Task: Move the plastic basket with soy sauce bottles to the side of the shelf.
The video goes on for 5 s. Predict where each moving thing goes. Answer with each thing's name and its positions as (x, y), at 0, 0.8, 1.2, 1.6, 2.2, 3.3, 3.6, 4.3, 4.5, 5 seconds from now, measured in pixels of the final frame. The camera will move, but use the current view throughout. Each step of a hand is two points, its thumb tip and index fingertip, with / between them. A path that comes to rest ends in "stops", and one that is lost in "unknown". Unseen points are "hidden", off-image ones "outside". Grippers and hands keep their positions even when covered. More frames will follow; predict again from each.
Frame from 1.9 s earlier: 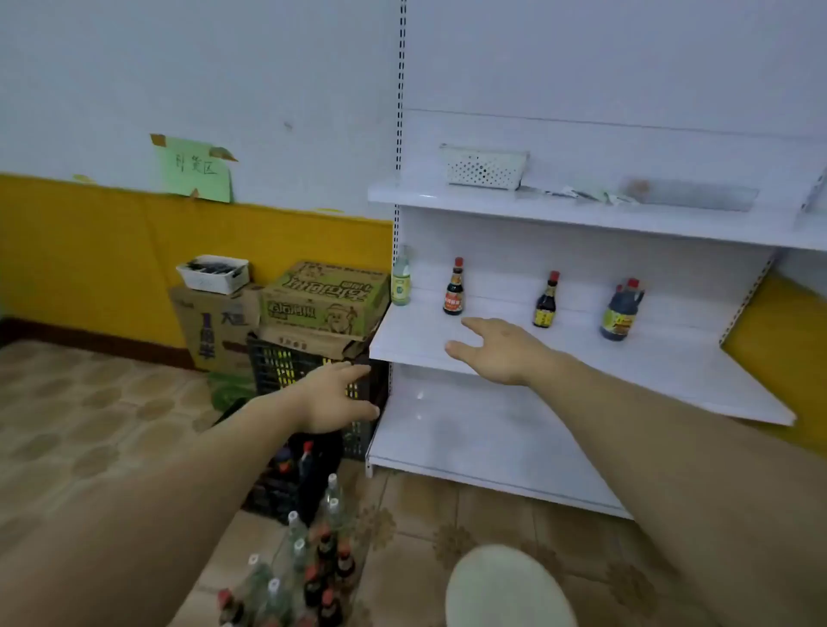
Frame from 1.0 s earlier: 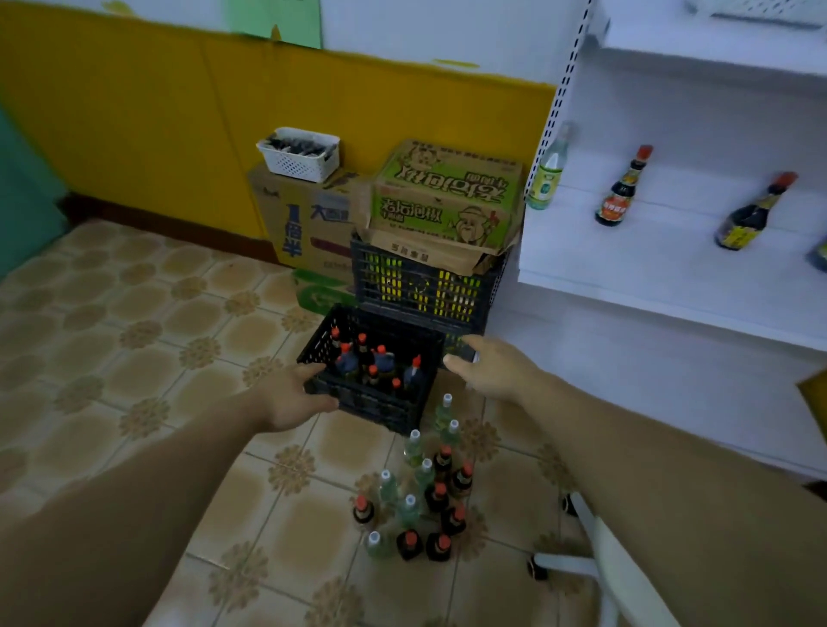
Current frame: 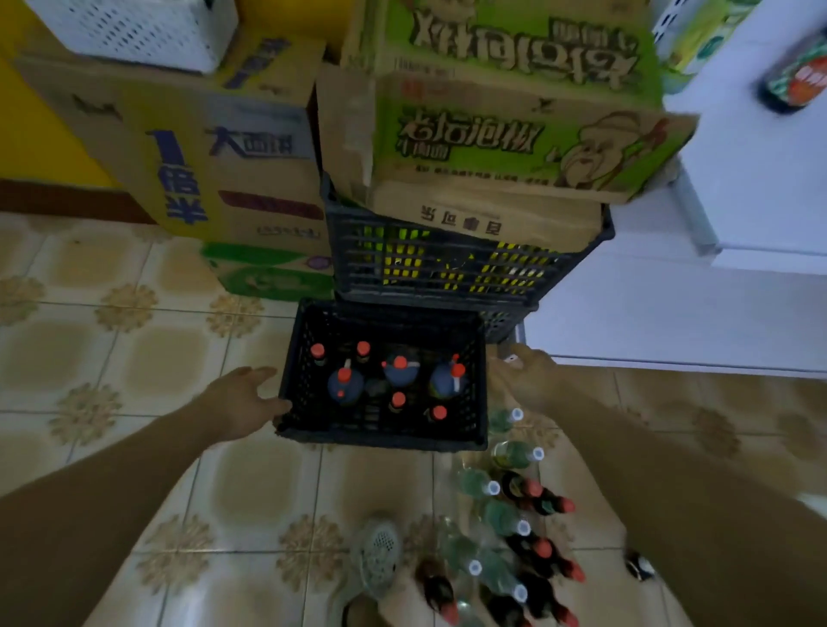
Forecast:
black plastic basket: (385, 376) (385, 386) (387, 387) (379, 389) (323, 396) hidden hidden hidden hidden outside
large soy sauce jug with yellow and brown label: (401, 370) (401, 370) (401, 370) (396, 371) (348, 379) hidden hidden hidden hidden hidden
large soy sauce jug with yellow and red label: (345, 385) (345, 385) (345, 385) (337, 386) (236, 383) hidden hidden hidden hidden hidden
large soy sauce jug with yellow and red label: (446, 380) (446, 380) (446, 380) (443, 384) (428, 421) hidden hidden hidden hidden hidden
small dark soy sauce bottle with red cap: (398, 405) (398, 405) (398, 405) (389, 407) (313, 447) hidden hidden hidden hidden hidden
left hand: (294, 399)/(275, 364) (307, 381)/(303, 349) (309, 386)/(300, 350) (295, 379)/(293, 353) (144, 347)/(166, 290) unknown
right hand: (489, 358)/(500, 348) (463, 352)/(476, 338) (465, 349)/(475, 337) (459, 351)/(473, 340) (471, 361)/(504, 348) unknown

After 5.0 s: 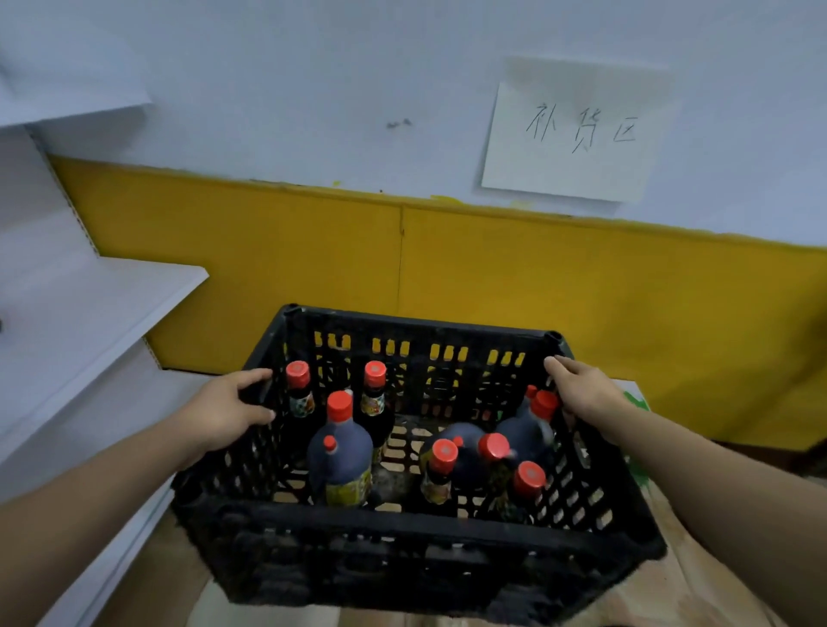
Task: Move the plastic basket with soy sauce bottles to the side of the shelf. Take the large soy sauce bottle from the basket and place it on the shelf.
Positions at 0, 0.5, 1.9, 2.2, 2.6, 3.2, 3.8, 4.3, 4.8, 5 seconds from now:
black plastic basket: (416, 459) (454, 332) (331, 349) (325, 391) (332, 412) stops
large soy sauce jug with yellow and brown label: (465, 452) (481, 338) (352, 352) (341, 385) (344, 403) (344, 409) (339, 390) (296, 323) (256, 308) (225, 299)
large soy sauce jug with yellow and red label: (341, 455) (399, 342) (302, 357) (298, 399) (308, 420) stops
large soy sauce jug with yellow and red label: (527, 437) (523, 329) (379, 350) (367, 388) (370, 408) (372, 414) stops
small dark soy sauce bottle with red cap: (438, 478) (467, 354) (336, 370) (331, 408) (338, 428) (339, 435) (339, 435) (339, 435) (339, 435) hidden
left hand: (271, 411)/(273, 369) (354, 308)/(346, 286) (276, 339)/(278, 326) (274, 383)/(274, 369) (284, 408)/(283, 395) (299, 399)/(299, 388) (330, 403)/(329, 389) (296, 350)/(285, 316) (255, 337)/(245, 294) (229, 330)/(207, 286)
right hand: (546, 351)/(553, 353) (537, 276)/(543, 282) (400, 329)/(412, 333) (385, 371)/(394, 373) (386, 389)/(393, 391) (357, 404)/(367, 394) (344, 378)/(348, 385) (308, 290)/(309, 289) (257, 284)/(283, 249) (221, 279)/(244, 240)

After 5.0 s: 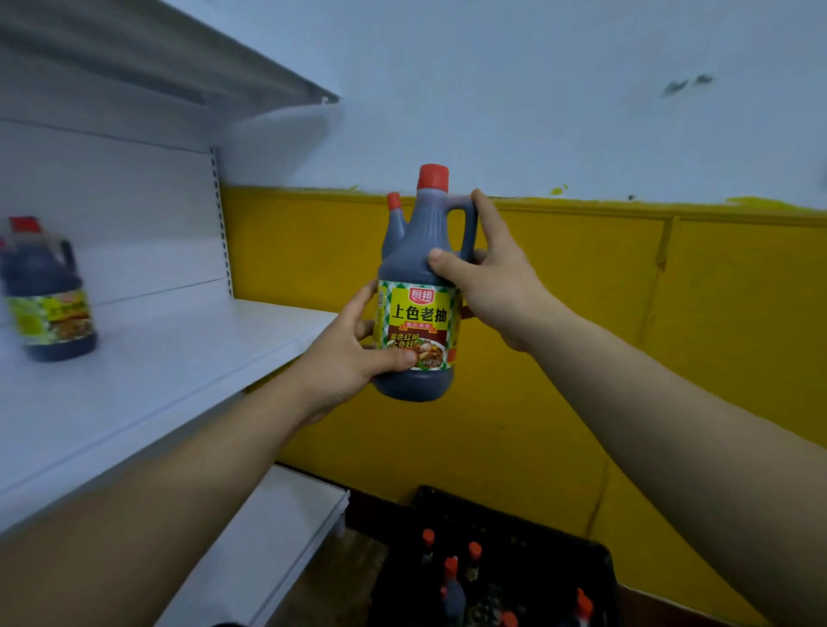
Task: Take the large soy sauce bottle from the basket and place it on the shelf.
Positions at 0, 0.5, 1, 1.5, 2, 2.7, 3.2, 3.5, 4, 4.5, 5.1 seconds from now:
large soy sauce jug with yellow and brown label: (421, 295) (158, 294) (69, 337) (138, 315) (141, 293) (114, 278) (110, 279) (111, 279) (112, 280) (114, 280) (117, 287)
left hand: (417, 358)/(387, 277) (170, 360)/(103, 272) (101, 396)/(17, 327) (157, 370)/(104, 313) (101, 400)/(63, 385) (103, 380)/(69, 376) (109, 386)/(65, 377) (88, 322)/outside (88, 327)/(24, 313) (77, 333)/(24, 311) (110, 344)/(67, 311)
right hand: (426, 252)/(475, 190) (156, 242)/(208, 162) (76, 294)/(103, 229) (112, 318)/(167, 244) (120, 322)/(157, 265) (100, 303)/(133, 257) (76, 298)/(130, 258) (93, 266)/(127, 236) (102, 258)/(130, 225) (102, 257)/(130, 228) (161, 253)/(178, 243)

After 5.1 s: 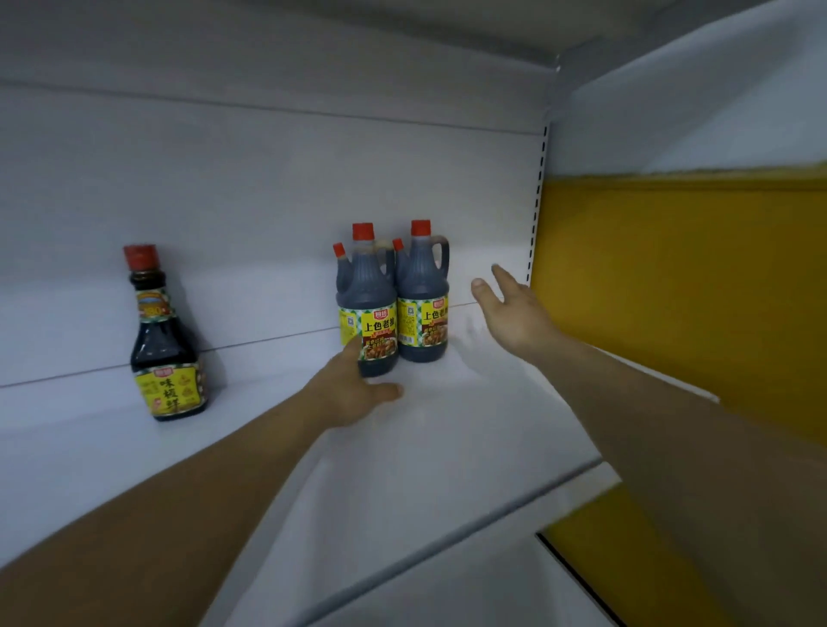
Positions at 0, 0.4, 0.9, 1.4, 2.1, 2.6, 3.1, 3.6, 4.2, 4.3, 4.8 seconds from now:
large soy sauce jug with yellow and red label: hidden hidden outside outside outside outside hidden hidden (442, 432) (456, 420) (463, 334)
left hand: (405, 389)/(375, 334) outside/(606, 496) outside outside outside outside unknown
right hand: (477, 276)/(495, 260) (691, 446)/(717, 404) outside outside outside outside unknown

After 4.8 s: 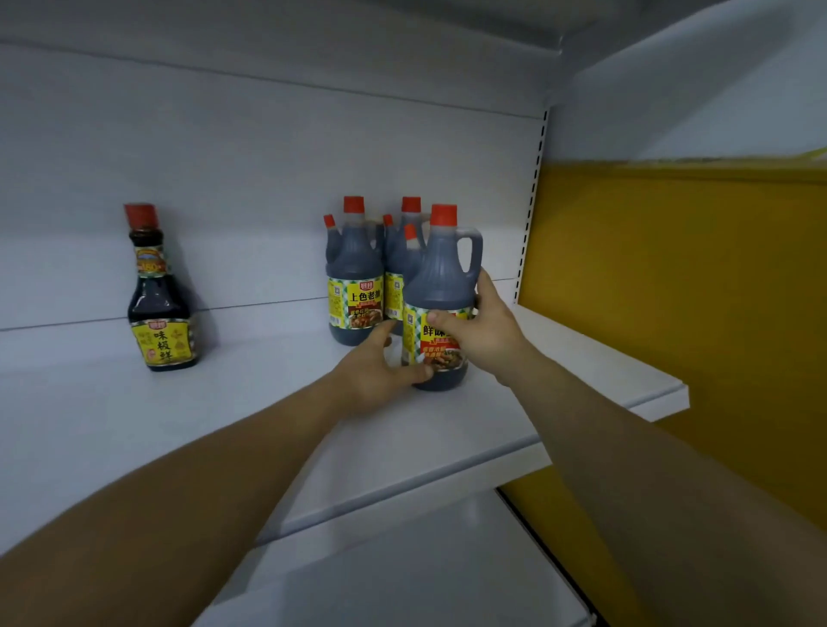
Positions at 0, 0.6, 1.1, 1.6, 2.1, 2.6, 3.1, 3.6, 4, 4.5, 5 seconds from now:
large soy sauce jug with yellow and red label: (438, 305) (438, 284) stops
left hand: (433, 366)/(397, 315) (439, 331)/(413, 294) (449, 339)/(417, 308) (456, 340)/(420, 306) (489, 416)/(446, 332) outside unknown
right hand: (426, 312)/(455, 268) (431, 294)/(454, 266) (444, 206)/(427, 224) (459, 225)/(457, 229) (527, 301)/(571, 276) outside unknown

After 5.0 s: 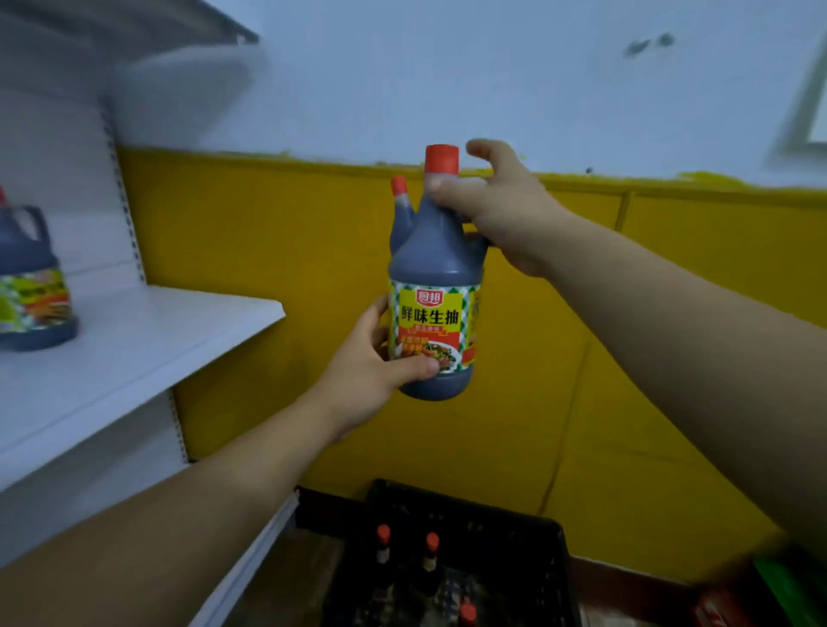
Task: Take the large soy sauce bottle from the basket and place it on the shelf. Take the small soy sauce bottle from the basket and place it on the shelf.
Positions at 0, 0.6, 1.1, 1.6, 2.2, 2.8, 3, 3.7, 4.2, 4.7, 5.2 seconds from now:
large soy sauce jug with yellow and red label: (434, 287) (68, 251) outside outside outside outside outside outside outside hidden hidden
small dark soy sauce bottle with red cap: (467, 615) (467, 615) (467, 615) (467, 615) (467, 615) (467, 615) (467, 615) (467, 615) (467, 615) (467, 615) outside
left hand: (442, 373)/(405, 294) (143, 348)/(86, 256) outside outside outside outside outside (256, 411)/(230, 346) (391, 529)/(370, 462) outside/(433, 589) outside
right hand: (427, 190)/(457, 150) (81, 171)/(152, 164) outside outside outside/(22, 225) outside/(32, 227) outside/(19, 231) (211, 297)/(267, 260) (404, 437)/(439, 404) (478, 562)/(495, 544) (461, 623)/(459, 602)

